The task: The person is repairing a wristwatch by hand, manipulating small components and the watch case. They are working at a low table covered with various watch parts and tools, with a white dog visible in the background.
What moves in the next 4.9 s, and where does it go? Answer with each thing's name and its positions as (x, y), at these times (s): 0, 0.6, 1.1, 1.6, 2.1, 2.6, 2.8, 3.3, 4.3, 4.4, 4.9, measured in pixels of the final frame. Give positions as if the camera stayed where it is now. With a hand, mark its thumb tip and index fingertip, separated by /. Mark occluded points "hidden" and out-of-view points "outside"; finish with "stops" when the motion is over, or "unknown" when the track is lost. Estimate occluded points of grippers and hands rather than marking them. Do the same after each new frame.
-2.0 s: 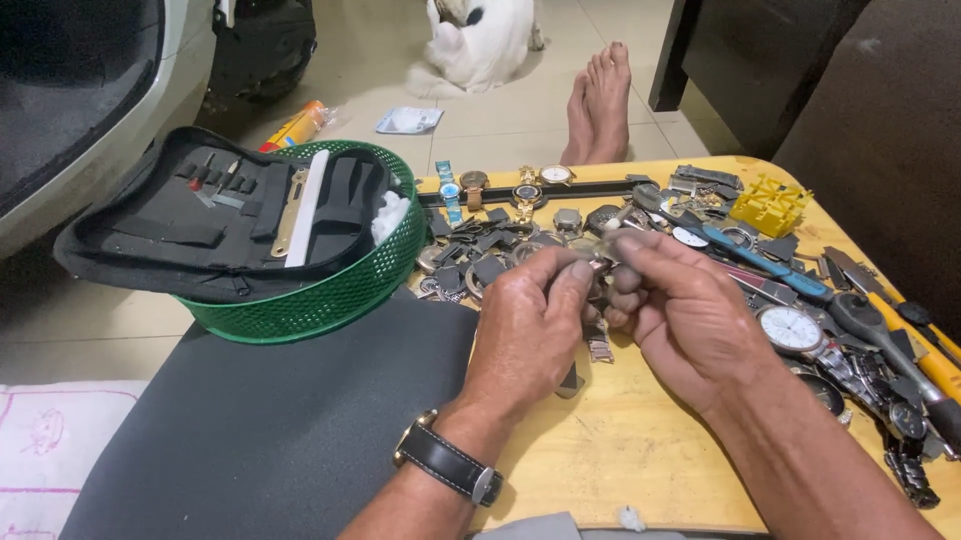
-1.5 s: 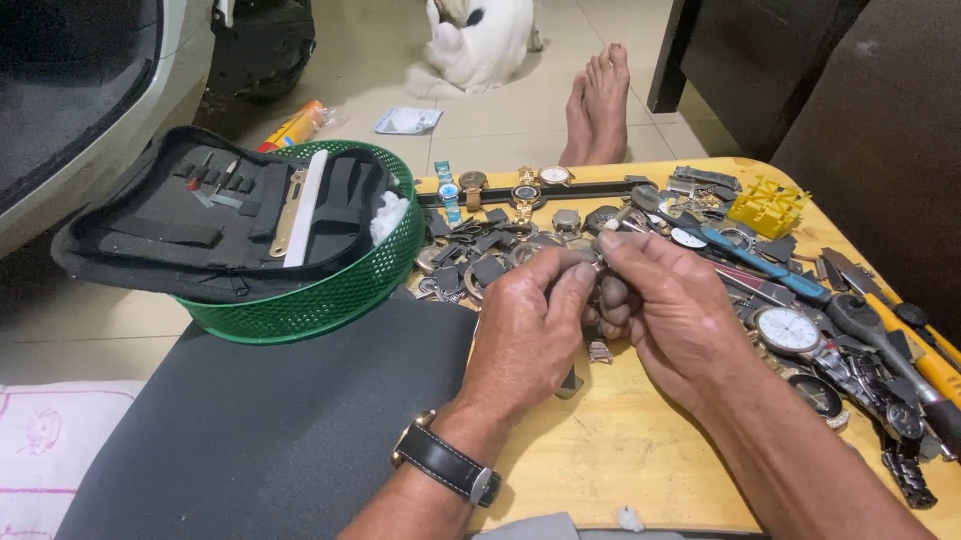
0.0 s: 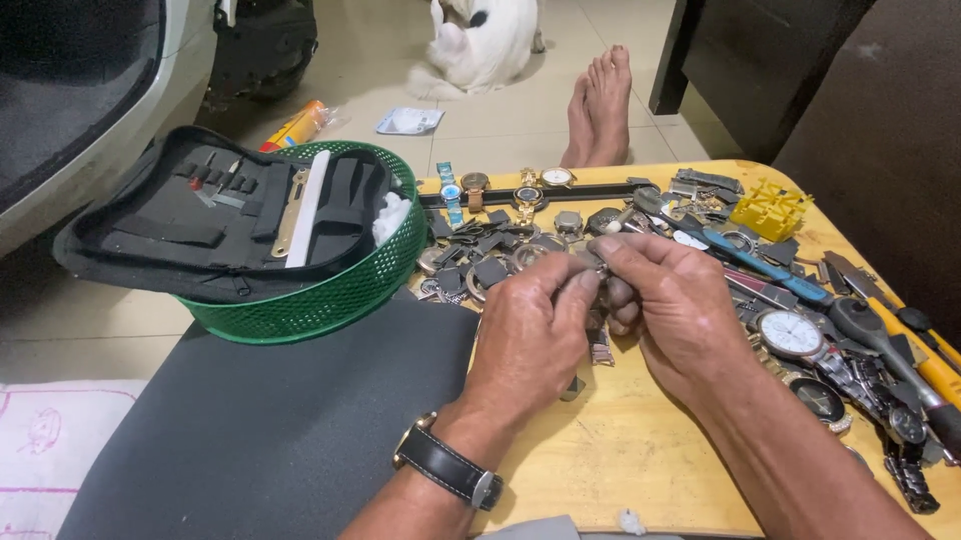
right hand: (611, 240)/(604, 242) (605, 250)/(593, 241) (615, 250)/(612, 239) (612, 255)/(607, 249) (608, 260)/(603, 248) (612, 263)/(608, 253) (610, 264)/(605, 252) (611, 266)/(603, 254) (615, 261)/(604, 248) (622, 263)/(610, 249) (627, 257)/(618, 243)

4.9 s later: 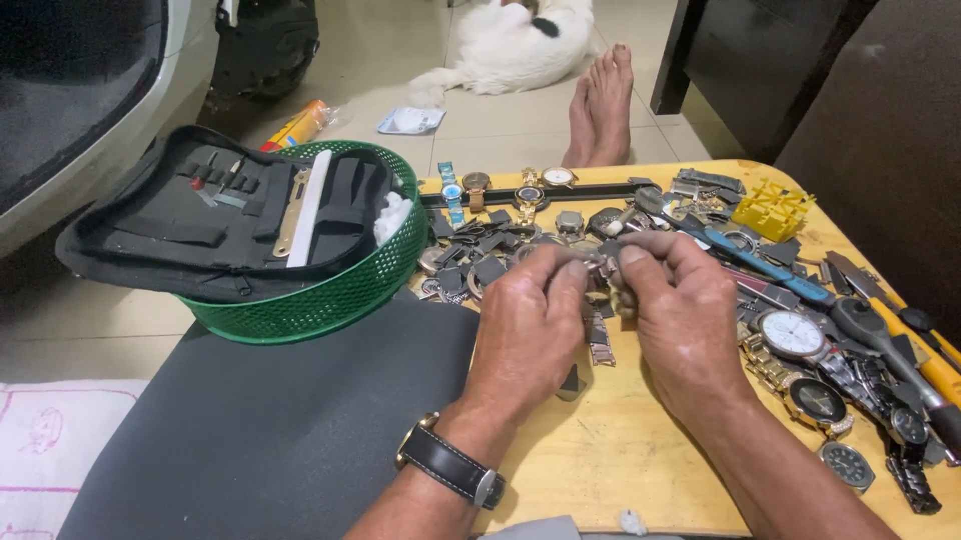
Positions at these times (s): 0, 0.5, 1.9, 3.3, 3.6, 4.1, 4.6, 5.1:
right hand: (627, 255)/(618, 241) (609, 268)/(596, 258) (613, 272)/(596, 260) (608, 272)/(594, 262) (620, 267)/(608, 254) (612, 273)/(595, 261) (628, 259)/(618, 246) (619, 263)/(606, 250)

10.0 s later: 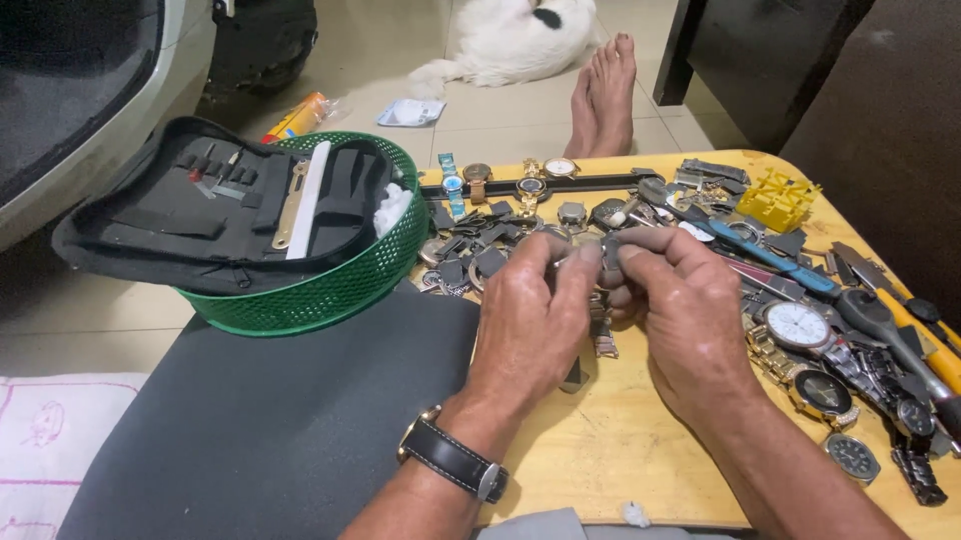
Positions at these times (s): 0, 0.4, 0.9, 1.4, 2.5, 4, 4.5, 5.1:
left hand: (578, 249)/(589, 267) (568, 262)/(588, 272) (569, 258)/(592, 266) (574, 262)/(593, 268) (576, 265)/(596, 267) (581, 272)/(600, 275) (580, 267)/(603, 278) (593, 273)/(610, 285)

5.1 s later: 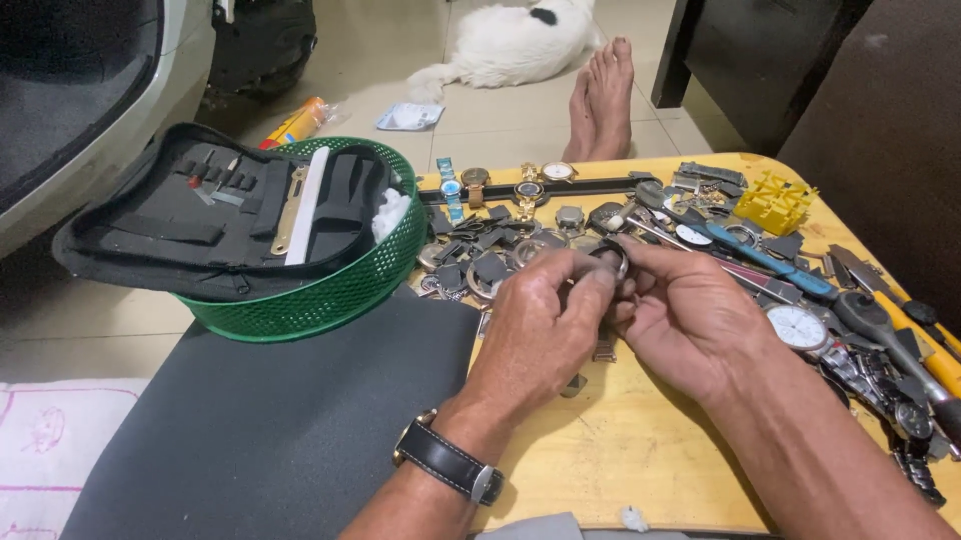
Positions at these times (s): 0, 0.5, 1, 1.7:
left hand: (594, 275)/(611, 286) (597, 288)/(606, 293) (598, 289)/(607, 298) (602, 302)/(596, 314)
right hand: (625, 239)/(620, 243) (621, 241)/(618, 239) (613, 235)/(619, 240) (613, 259)/(607, 242)

